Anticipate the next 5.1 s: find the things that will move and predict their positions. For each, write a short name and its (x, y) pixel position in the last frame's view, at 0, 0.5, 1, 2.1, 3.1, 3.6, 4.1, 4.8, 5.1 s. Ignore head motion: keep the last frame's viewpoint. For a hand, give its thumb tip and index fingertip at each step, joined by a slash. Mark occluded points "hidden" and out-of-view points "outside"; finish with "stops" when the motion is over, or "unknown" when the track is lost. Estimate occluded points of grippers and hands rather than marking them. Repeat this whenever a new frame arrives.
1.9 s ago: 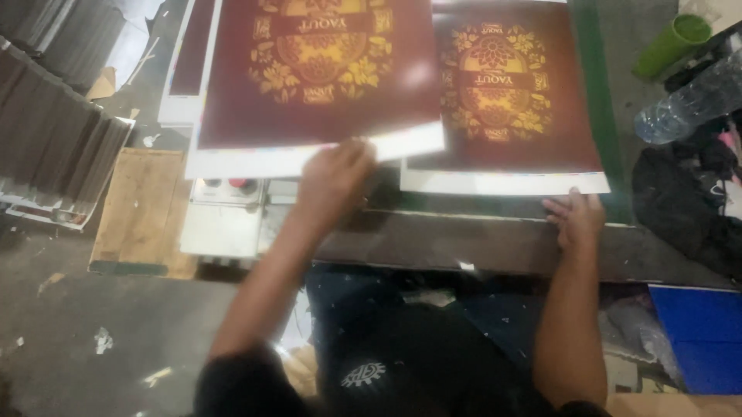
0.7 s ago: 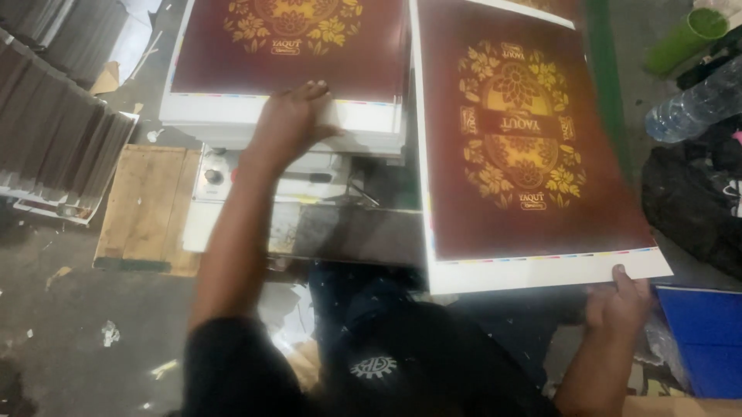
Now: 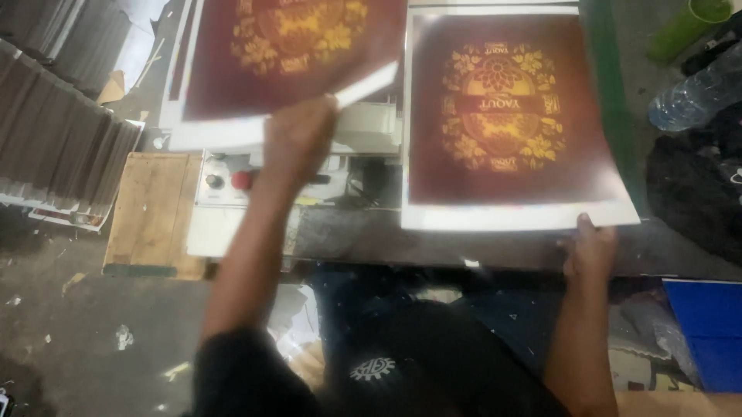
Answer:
maroon and gold printed sheet: (501, 105) (507, 30) (507, 30) hidden hidden hidden hidden hidden hidden
maroon and gold printed sheet: (299, 9) (357, 52) (423, 84) (520, 137) (458, 23) (458, 23) hidden hidden hidden
maroon and gold printed sheet: hidden (221, 24) (221, 24) (282, 14) (270, 3) (397, 74) (532, 109) (496, 72) (508, 41)
maroon and gold printed sheet: hidden hidden hidden hidden (252, 19) (252, 19) (252, 19) (299, 13) (344, 36)
left hand: (333, 110)/(330, 114) (435, 218)/(432, 206) (399, 175)/(391, 161) (299, 86)/(310, 80) (339, 133)/(342, 119) (440, 211)/(439, 178) (363, 172)/(335, 127) (334, 155)/(336, 144) (389, 176)/(387, 162)
right hand: (581, 214)/(588, 205) (511, 215)/(510, 201) (574, 218)/(574, 210) (634, 276)/(637, 264) (504, 178)/(502, 166) (532, 201)/(527, 189) (616, 257)/(616, 248) (562, 186)/(564, 180) (508, 199)/(505, 186)

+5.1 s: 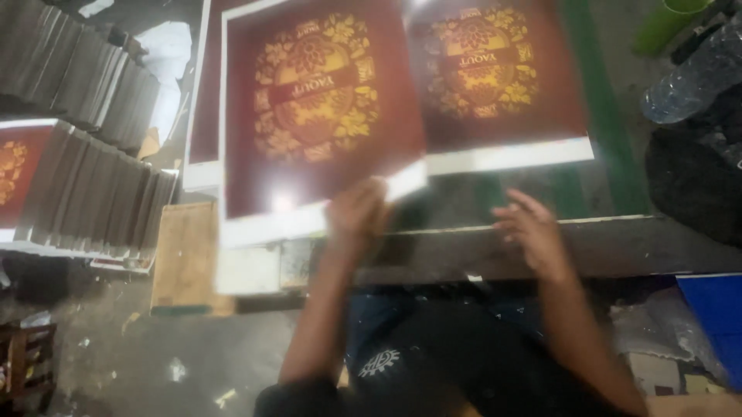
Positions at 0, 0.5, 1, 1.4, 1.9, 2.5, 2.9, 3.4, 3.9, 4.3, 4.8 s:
maroon and gold printed sheet: (313, 87) (410, 97) (513, 112) (515, 134) (485, 85) (484, 29) (484, 29) hidden hidden hidden hidden
maroon and gold printed sheet: (206, 81) (206, 81) (206, 81) (297, 44) (288, 46) (287, 40) (327, 56) (480, 74) (496, 109) (478, 76) (469, 25)
maroon and gold printed sheet: hidden hidden hidden hidden hidden hidden (235, 129) (306, 48) (288, 62) (284, 80) (357, 80)
left hand: (385, 198)/(382, 186) (420, 206)/(413, 192) (364, 173)/(331, 136) (352, 169)/(336, 146) (322, 133)/(321, 138) (284, 104)/(282, 115) (415, 175)/(420, 164) (409, 170)/(398, 138) (328, 175)/(329, 159) (328, 168)/(329, 162) (453, 213)/(444, 201)
right hand: (513, 206)/(510, 192) (548, 210)/(550, 188) (641, 248)/(651, 230) (632, 247)/(640, 232) (582, 180)/(589, 173) (536, 215)/(533, 200) (443, 225)/(441, 194) (550, 215)/(548, 211) (569, 214)/(569, 208) (545, 168)/(542, 168) (477, 203)/(470, 190)

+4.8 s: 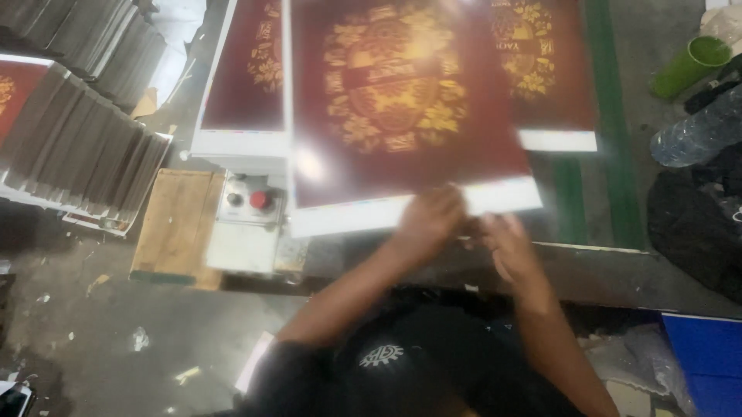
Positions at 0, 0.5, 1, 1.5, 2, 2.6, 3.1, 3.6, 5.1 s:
maroon and gold printed sheet: (394, 74) (499, 105) (522, 149) (509, 103) (515, 62) hidden hidden hidden hidden
maroon and gold printed sheet: (264, 41) (264, 41) (321, 38) (341, 62) (388, 98) (515, 127) (530, 149) (512, 125) hidden
maroon and gold printed sheet: hidden hidden hidden (228, 69) (228, 69) (228, 69) (315, 30) (342, 55) (533, 143)
left hand: (465, 223)/(458, 209) (373, 164)/(363, 120) (346, 122)/(349, 114) (397, 177)/(396, 169) (495, 253)/(478, 236) (362, 162)/(355, 120) (333, 106)/(336, 102) (377, 167)/(378, 162) (362, 162)/(355, 128)
right hand: (488, 216)/(481, 201) (595, 248)/(601, 233) (598, 272)/(603, 260) (573, 216)/(577, 212) (515, 229)/(502, 226) (630, 273)/(635, 256) (634, 285)/(642, 268) (601, 235)/(611, 220) (641, 288)/(640, 282)

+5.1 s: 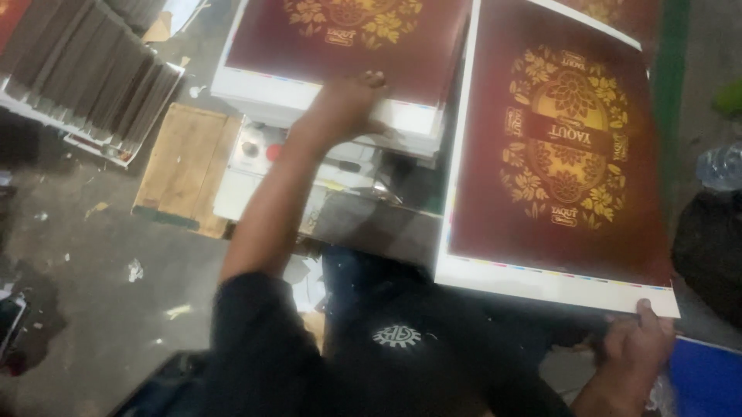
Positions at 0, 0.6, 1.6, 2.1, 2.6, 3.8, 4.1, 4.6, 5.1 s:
maroon and gold printed sheet: (568, 136) (550, 121) (596, 23) hidden hidden hidden hidden hidden hidden
maroon and gold printed sheet: (350, 6) outside (455, 79) (575, 124) (561, 150) (656, 2) (656, 2) hidden hidden
maroon and gold printed sheet: hidden hidden outside outside (349, 10) (454, 77) (524, 111) (564, 152) (545, 114)
left hand: (384, 131)/(382, 92) (388, 130)/(394, 118) (464, 196)/(465, 179) (387, 121)/(385, 78) (372, 82)/(371, 90) (470, 204)/(468, 194) (383, 143)/(381, 110) (365, 109)/(360, 108) (387, 147)/(392, 140)
right hand: (645, 301)/(645, 294) (617, 260)/(628, 248) (565, 232)/(561, 219) (653, 293)/(663, 275) (641, 295)/(647, 281) (561, 233)/(559, 216) (621, 273)/(628, 256) (633, 302)/(641, 287) (606, 245)/(610, 238)

